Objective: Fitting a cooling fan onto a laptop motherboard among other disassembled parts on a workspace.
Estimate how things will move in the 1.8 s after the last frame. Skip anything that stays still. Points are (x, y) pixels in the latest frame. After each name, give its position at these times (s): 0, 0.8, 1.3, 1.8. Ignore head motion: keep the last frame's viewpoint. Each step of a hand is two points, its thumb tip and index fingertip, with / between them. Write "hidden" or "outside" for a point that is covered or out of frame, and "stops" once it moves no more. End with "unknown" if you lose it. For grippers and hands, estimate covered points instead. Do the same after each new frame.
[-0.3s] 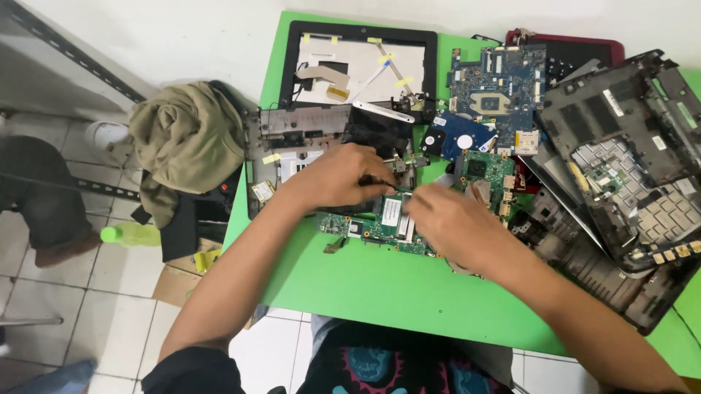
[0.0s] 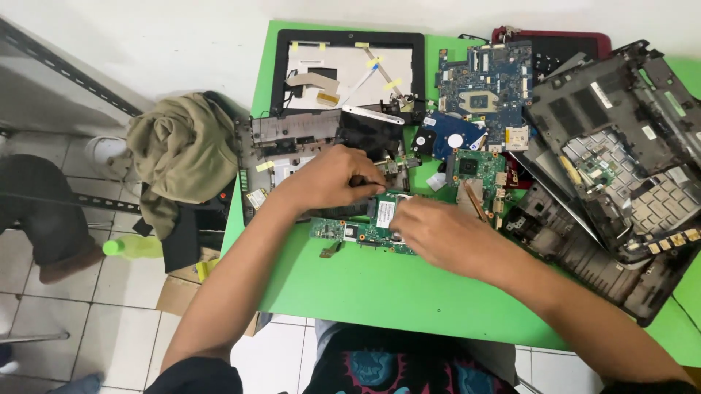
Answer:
small dark cooling fan with wire: (395, 204) (375, 198) (374, 198) (372, 207)
right hand: (404, 232)/(404, 228) (378, 231)/(372, 224) (385, 214)/(379, 212) (389, 241)/(381, 234)

